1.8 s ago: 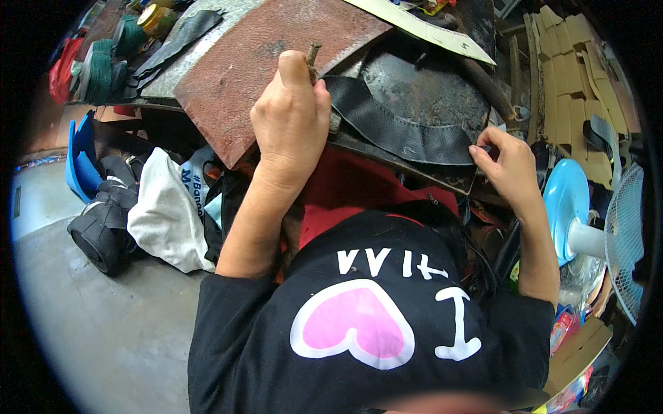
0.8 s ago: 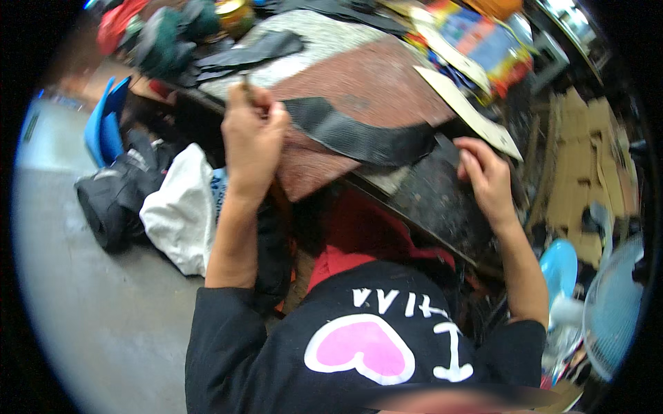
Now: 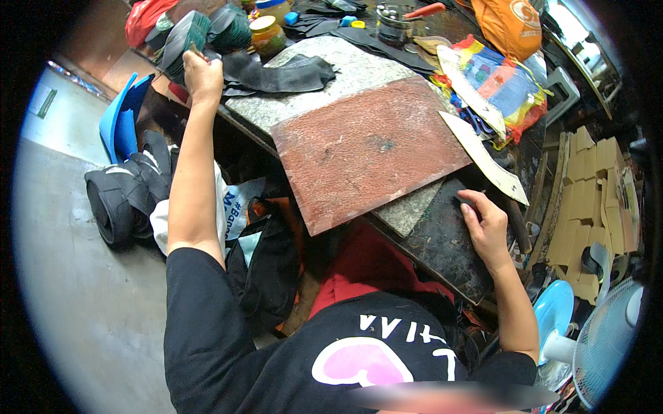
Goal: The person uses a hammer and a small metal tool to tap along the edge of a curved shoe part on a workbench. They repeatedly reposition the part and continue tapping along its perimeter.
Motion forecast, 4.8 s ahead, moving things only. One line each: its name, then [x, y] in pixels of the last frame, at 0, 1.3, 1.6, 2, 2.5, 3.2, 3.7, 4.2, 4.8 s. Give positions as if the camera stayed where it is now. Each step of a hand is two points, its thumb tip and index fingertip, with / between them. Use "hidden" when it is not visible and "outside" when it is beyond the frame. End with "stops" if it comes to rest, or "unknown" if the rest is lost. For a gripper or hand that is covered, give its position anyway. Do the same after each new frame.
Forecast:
curved black leather piece: [381, 49] [433, 88] [409, 201] [426, 221] [424, 220] [458, 235] stops
curved cream perforated template: [483, 160] [483, 160] [477, 152] [479, 149] [485, 139] [491, 188] [510, 225] [462, 250] [457, 247]
small metal punch: [194, 50] hidden [472, 254] [487, 292] [464, 288] [421, 279] [427, 271] [425, 264] [422, 252]
left hand: [216, 57]/[202, 56] [431, 80]/[422, 73] [461, 247]/[467, 243] [476, 280]/[479, 276] [493, 254]/[498, 251] [441, 257]/[438, 264] [435, 261]/[427, 263] [421, 266]/[420, 255] [418, 259]/[414, 245]
right hand: [465, 206]/[463, 195] [484, 197]/[483, 183] [508, 189]/[521, 170] [502, 198]/[511, 173] [521, 180]/[521, 166] [532, 238]/[532, 213] [565, 250]/[570, 219] [511, 226]/[505, 208] [509, 216]/[507, 205]

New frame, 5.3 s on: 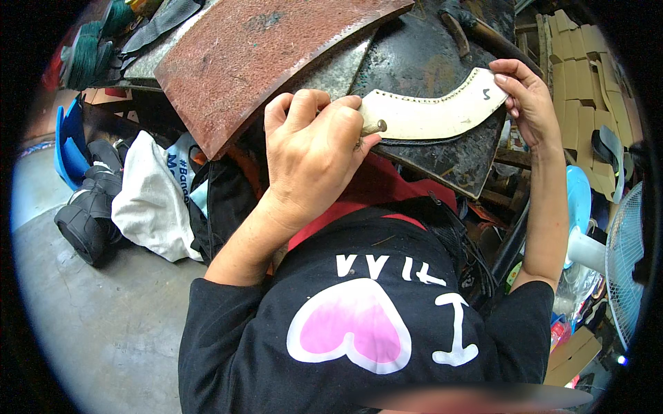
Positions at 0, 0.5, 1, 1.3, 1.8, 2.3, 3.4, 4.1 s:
small metal punch: [374, 128] [377, 134] [378, 138] [376, 133] [394, 129] [390, 130] [396, 139] [406, 140]
left hand: [370, 142]/[356, 120] [367, 144]/[359, 123] [365, 147]/[358, 125] [363, 144]/[357, 123] [374, 137]/[375, 114] [377, 136]/[376, 111] [377, 138]/[375, 125] [381, 135]/[381, 130]
right hand: [496, 75]/[490, 65] [492, 83]/[487, 68] [492, 84]/[486, 66] [491, 82]/[485, 65] [491, 84]/[485, 64] [491, 90]/[485, 73] [488, 89]/[484, 73] [450, 149]/[446, 112]

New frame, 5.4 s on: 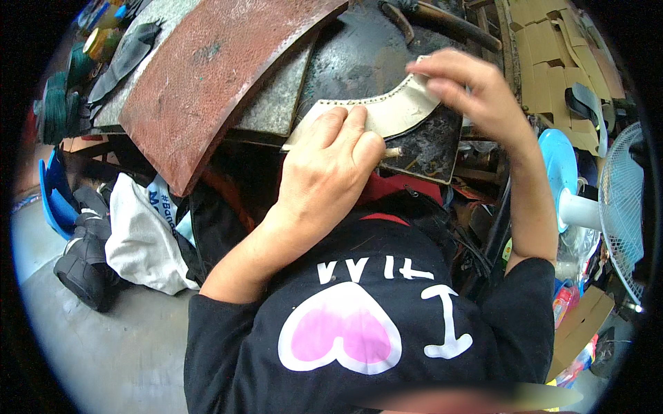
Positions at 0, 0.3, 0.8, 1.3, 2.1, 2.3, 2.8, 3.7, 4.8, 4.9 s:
curved cream perforated template: [385, 114] [398, 108] [399, 108] [394, 113] [376, 117] [378, 121] [376, 119] [389, 112] [395, 114] [397, 115]
cobbler's hammer: [435, 17] [423, 9] [513, 25] [444, 81] [436, 73] [393, 91] [374, 87] [462, 67] [446, 3] [446, 3]
small metal punch: [392, 153] [392, 145] [388, 140] [388, 139] [368, 162] [370, 162] [370, 164] [356, 162] [361, 166] [365, 168]
left hand: [367, 154]/[363, 145] [370, 146]/[365, 137] [366, 139]/[364, 134] [364, 138]/[363, 132] [349, 161]/[345, 158] [349, 160]/[345, 158] [350, 159]/[345, 158] [340, 156]/[337, 153] [334, 167]/[328, 159] [335, 169]/[329, 160]
right hand: [433, 82]/[418, 63] [440, 15]/outside [505, 51]/[500, 24] [456, 104]/[454, 74] [439, 106]/[436, 69] [409, 112]/[402, 75] [397, 108]/[388, 69] [471, 94]/[475, 63] [452, 69]/[450, 48] [452, 76]/[449, 55]

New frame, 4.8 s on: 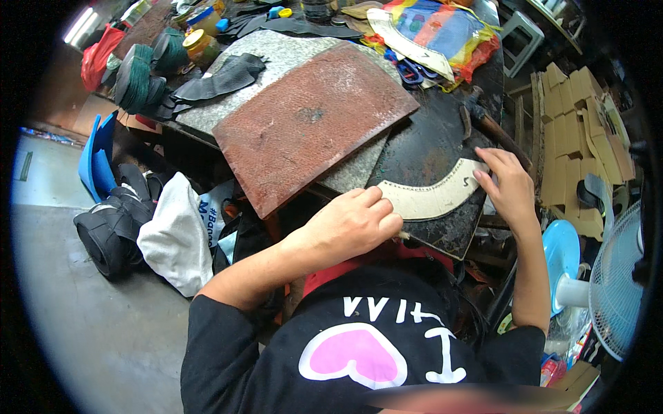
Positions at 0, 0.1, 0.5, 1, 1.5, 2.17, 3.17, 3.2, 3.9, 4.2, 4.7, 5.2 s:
curved cream perforated template: [433, 201] [435, 202] [435, 214] [398, 166] [371, 89] [375, 91] [374, 91] [372, 90] [367, 87] [367, 87] [377, 92] [372, 89]
cobbler's hammer: [487, 122] [487, 122] [487, 122] [487, 122] [487, 122] [487, 122] [419, 80] [414, 79] [404, 81] [403, 81] outside [390, 64]
small metal punch: [402, 235] [405, 237] [408, 255] [366, 158] [337, 48] [343, 36] [339, 37] [340, 36] [327, 23] [330, 22] [354, 26] [339, 22]
left hand: [382, 232]/[380, 225] [383, 234]/[381, 226] [387, 247]/[383, 238] [351, 142]/[345, 135] [320, 46]/[323, 41] [354, 71]/[331, 44] [351, 72]/[327, 47] [351, 72]/[327, 46] [339, 27]/[340, 28] [341, 28]/[341, 29] [357, 34]/[351, 27] [346, 31]/[343, 29]
right hand: [481, 170]/[483, 152] [480, 175]/[482, 157] [482, 195]/[485, 181] [471, 188]/[473, 178] [418, 105]/[419, 93] [420, 108]/[418, 99] [444, 108]/[444, 78] [437, 106]/[437, 77] [424, 107]/[423, 80] [424, 108]/[424, 80] [452, 9]/outside [408, 85]/[407, 57]

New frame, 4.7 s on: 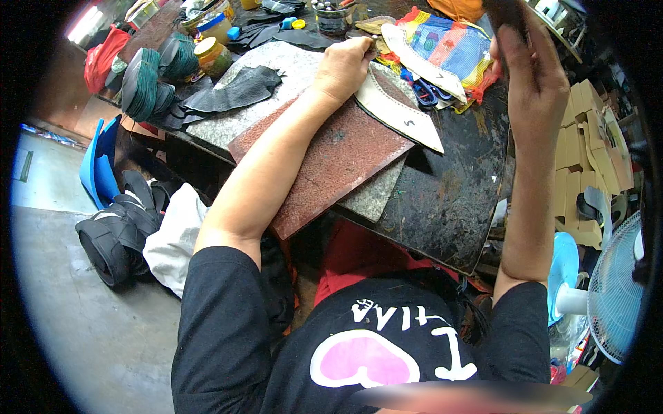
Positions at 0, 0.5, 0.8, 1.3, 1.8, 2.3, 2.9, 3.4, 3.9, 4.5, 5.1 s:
cobbler's hammer: [503, 14] [411, 88] [410, 88] [434, 19] [406, 77] [404, 79] [417, 38] [408, 89] [407, 86] [411, 77] [410, 90]
small metal punch: [371, 43] [355, 38] [341, 37] [367, 44] [360, 40] [347, 37] [371, 45] [342, 39] [355, 39] [364, 45] [348, 42]
left hand: [374, 52]/[368, 44] [362, 47]/[359, 45] [354, 42]/[355, 43] [370, 52]/[366, 45] [366, 47]/[360, 44] [361, 47]/[359, 47] [374, 53]/[369, 45] [355, 44]/[357, 46] [364, 52]/[360, 48] [367, 54]/[363, 47] [362, 52]/[359, 51]
right hand: [479, 42]/[480, 13] [425, 108]/[425, 80] [423, 110]/[423, 83] [459, 60]/[459, 34] [422, 95]/[421, 70] [419, 102]/[422, 79] [435, 56]/[438, 33] [421, 110]/[422, 84] [422, 100]/[423, 75] [426, 97]/[427, 71] [423, 112]/[425, 87]

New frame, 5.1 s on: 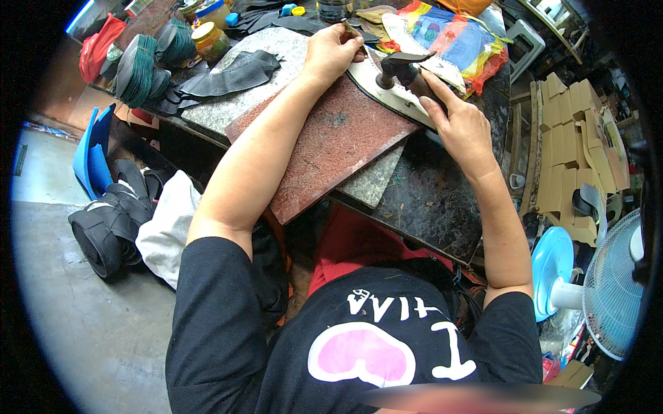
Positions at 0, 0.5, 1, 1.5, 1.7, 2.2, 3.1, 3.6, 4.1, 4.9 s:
cobbler's hammer: [411, 77] [422, 29] [415, 79] [416, 73] [495, 22] [412, 77] [425, 23] [417, 79] [474, 29] [421, 80]
small metal punch: [349, 29] [376, 35] [338, 26] [360, 33] [375, 36] [349, 32] [379, 41] [344, 32] [372, 38] [342, 31]
left hand: [363, 39]/[360, 39] [374, 49]/[373, 40] [356, 33]/[358, 36] [368, 45]/[364, 42] [375, 50]/[370, 42] [362, 39]/[361, 39] [378, 52]/[375, 44] [359, 38]/[361, 41] [375, 52]/[370, 45] [357, 38]/[360, 38]
right hand: [423, 100]/[425, 75] [445, 45]/[455, 22] [426, 105]/[428, 78] [434, 90]/[435, 67] [478, 45]/[486, 15] [425, 99]/[426, 70] [446, 47]/[451, 15] [429, 101]/[430, 75] [477, 61]/[479, 32] [432, 103]/[435, 78]

